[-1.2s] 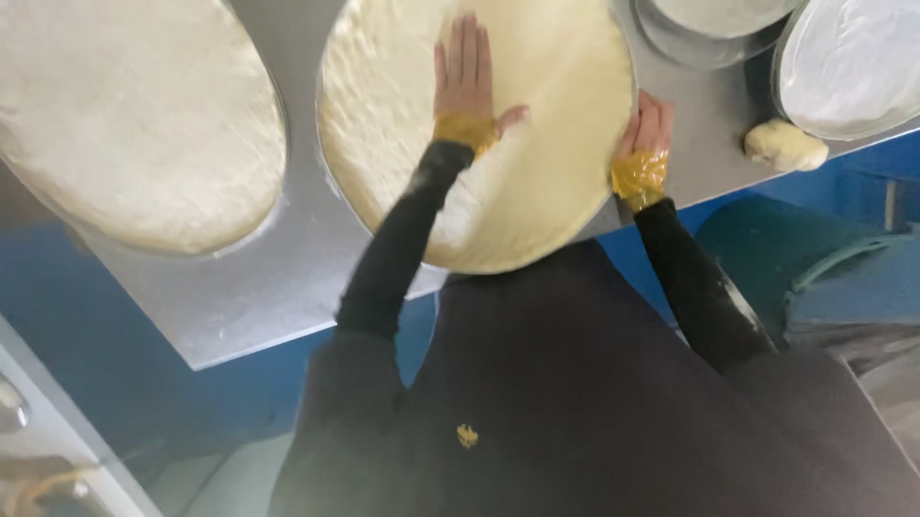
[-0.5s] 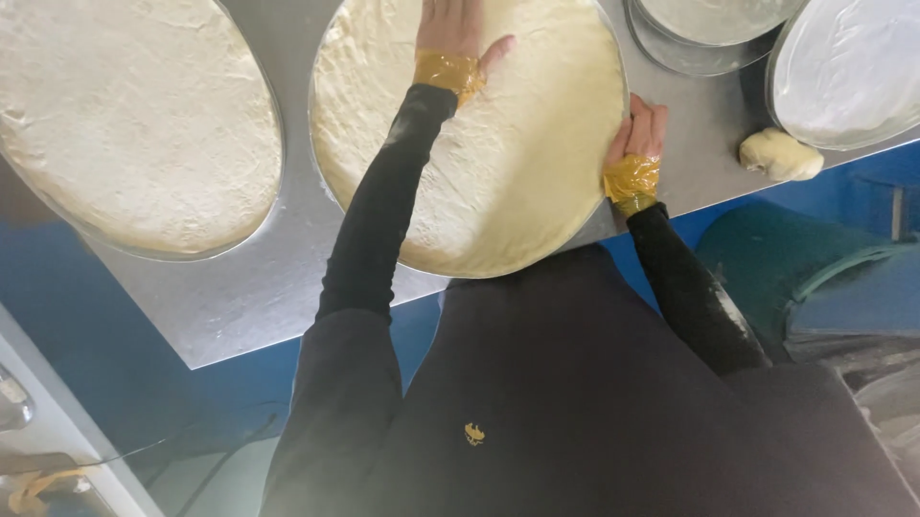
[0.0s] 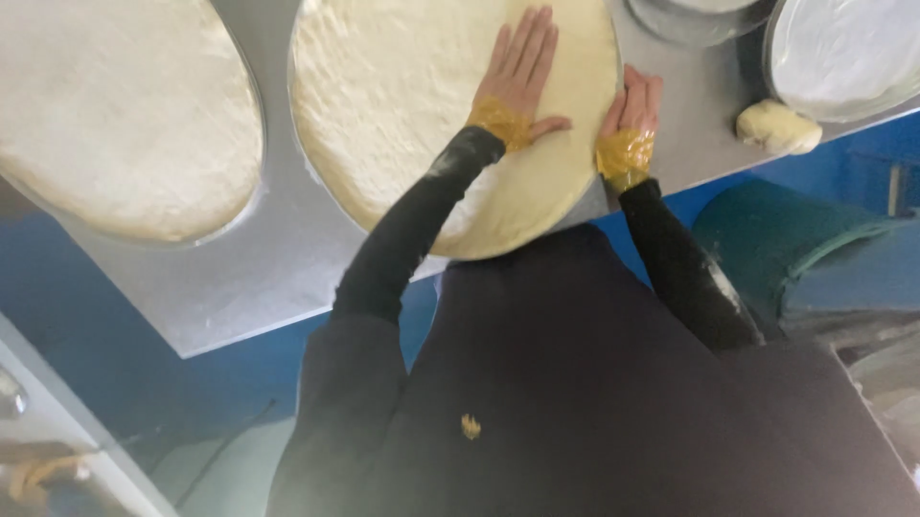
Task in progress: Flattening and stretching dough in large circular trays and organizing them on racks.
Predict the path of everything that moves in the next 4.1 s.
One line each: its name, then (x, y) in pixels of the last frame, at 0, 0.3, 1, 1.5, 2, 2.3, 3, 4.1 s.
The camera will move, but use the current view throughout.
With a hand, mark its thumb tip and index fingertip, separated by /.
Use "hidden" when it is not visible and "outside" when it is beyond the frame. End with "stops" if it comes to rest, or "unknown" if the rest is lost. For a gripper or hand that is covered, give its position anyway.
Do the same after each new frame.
large round metal tray of dough: (454, 86) (449, 79) (462, 74) (468, 72) (468, 81) (460, 82) (448, 103) (451, 99)
left hand: (577, 132)/(555, 28) (582, 163)/(575, 57) (589, 173)/(574, 85) (615, 173)/(613, 83) (578, 219)/(571, 138) (595, 208)/(590, 127) (617, 202)/(593, 113) (547, 240)/(542, 156)
right hand: (626, 88)/(628, 61) (628, 75)/(628, 54) (627, 80)/(628, 56) (631, 76)/(633, 51) (633, 72)/(635, 47) (627, 75)/(628, 50) (614, 73)/(609, 48) (616, 74)/(614, 49)

